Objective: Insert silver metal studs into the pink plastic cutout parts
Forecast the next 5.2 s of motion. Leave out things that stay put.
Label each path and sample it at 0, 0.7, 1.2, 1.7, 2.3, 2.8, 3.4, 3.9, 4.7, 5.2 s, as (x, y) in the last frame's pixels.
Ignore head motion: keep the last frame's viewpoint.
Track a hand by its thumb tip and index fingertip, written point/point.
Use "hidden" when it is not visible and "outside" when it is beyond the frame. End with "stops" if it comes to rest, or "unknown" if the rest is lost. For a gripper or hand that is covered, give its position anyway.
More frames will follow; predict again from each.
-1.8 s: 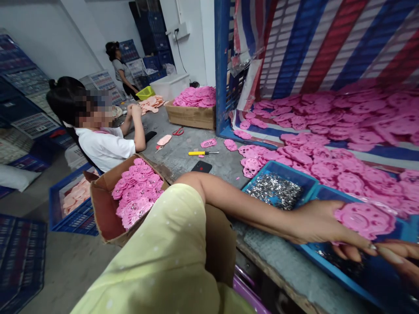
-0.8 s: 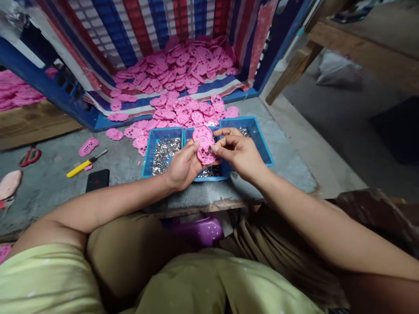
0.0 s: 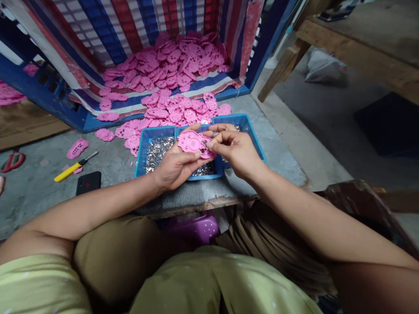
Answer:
pink plastic cutout part: (195, 143) (195, 144) (193, 144) (185, 139) (183, 138) (173, 133) (179, 135) (178, 135) (189, 152) (185, 153)
blue tray of silver studs: (156, 152) (156, 152) (156, 152) (156, 152) (156, 152) (184, 177) (190, 178) stops
blue tray of silver studs: (202, 161) (202, 161) (202, 161) (202, 161) (200, 151) (220, 152) stops
blue tray of silver studs: (240, 138) (240, 138) (240, 138) (240, 138) (240, 138) (252, 130) stops
left hand: (204, 157)/(195, 120) (204, 156)/(193, 120) (203, 157)/(193, 123) (195, 151)/(187, 118) (195, 152)/(189, 117) (170, 129)/(172, 112) (178, 136)/(182, 115) (178, 137)/(182, 114) (198, 155)/(205, 146) (205, 148)/(199, 149)
right hand: (206, 146)/(211, 150) (206, 146)/(213, 151) (205, 146)/(209, 147) (208, 147)/(206, 147) (181, 190)/(174, 177) (197, 175)/(197, 178) (198, 174)/(195, 178) (194, 172)/(191, 177) (199, 146)/(210, 149) (201, 145)/(206, 145)

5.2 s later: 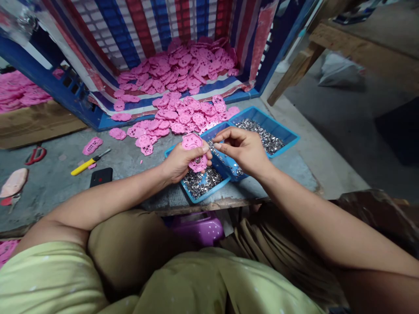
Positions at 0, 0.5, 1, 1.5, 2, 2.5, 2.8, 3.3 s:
pink plastic cutout part: (194, 152) (199, 148) (200, 149) (200, 151) (200, 151) (200, 151) (199, 149) (194, 141)
left hand: (214, 148)/(208, 149) (211, 152)/(213, 140) (214, 173)/(202, 141) (217, 177)/(203, 145) (219, 174)/(202, 145) (220, 173)/(203, 145) (217, 169)/(202, 142) (210, 151)/(197, 131)
right hand: (210, 145)/(215, 145) (215, 141)/(219, 145) (210, 149)/(217, 154) (206, 151)/(215, 155) (207, 150)/(215, 155) (207, 150)/(217, 153) (205, 150)/(219, 152) (211, 145)/(215, 151)

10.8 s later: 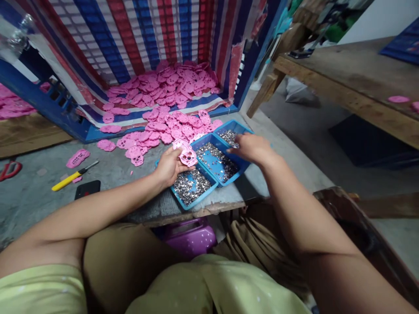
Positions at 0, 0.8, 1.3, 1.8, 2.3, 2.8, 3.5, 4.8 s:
pink plastic cutout part: (185, 153) (175, 155) (178, 154) (183, 155) (189, 154) (190, 154) (188, 152) (197, 163)
blue tray of silver studs: (217, 159) (201, 165) (205, 166) stops
blue tray of silver studs: (236, 140) (234, 150) stops
left hand: (183, 150)/(184, 148) (173, 149)/(174, 147) (177, 147)/(179, 146) (189, 154)/(187, 152) (200, 168)/(194, 159) (201, 167)/(193, 156) (199, 165)/(193, 154) (199, 156)/(208, 156)
right hand: (225, 152)/(230, 148) (217, 160)/(219, 156) (204, 164)/(204, 166) (205, 159)/(206, 159) (202, 165)/(197, 167) (199, 166)/(198, 163) (197, 158)/(202, 164) (199, 164)/(204, 168)

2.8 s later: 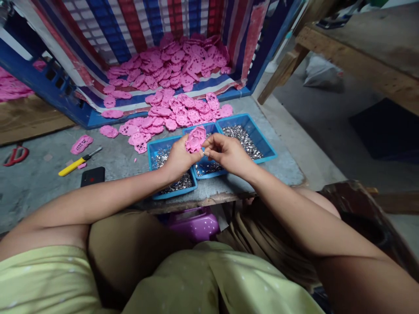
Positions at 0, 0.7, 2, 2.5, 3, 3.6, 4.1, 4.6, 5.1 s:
pink plastic cutout part: (196, 140) (194, 138) (203, 150) (204, 145) (202, 144) (196, 142) (199, 142) (203, 138) (203, 128)
left hand: (207, 155)/(198, 142) (205, 152)/(199, 140) (206, 142)/(215, 142) (206, 141)/(212, 138) (213, 153)/(209, 139) (205, 150)/(203, 137) (212, 147)/(204, 138) (221, 146)/(209, 136) (228, 140)/(210, 126)
right hand: (205, 153)/(204, 150) (203, 145)/(209, 151) (205, 151)/(211, 155) (211, 135)/(214, 141) unknown

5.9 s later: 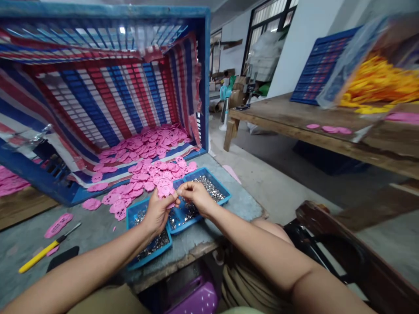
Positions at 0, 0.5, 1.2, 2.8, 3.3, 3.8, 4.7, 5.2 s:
pink plastic cutout part: (165, 188) (164, 192) (157, 191) hidden hidden hidden (177, 198) (177, 199)
left hand: (182, 192)/(173, 187) (171, 186)/(168, 187) (160, 184)/(161, 185) unknown
right hand: (174, 189)/(182, 193) (182, 183)/(186, 183) (184, 184)/(187, 184) unknown

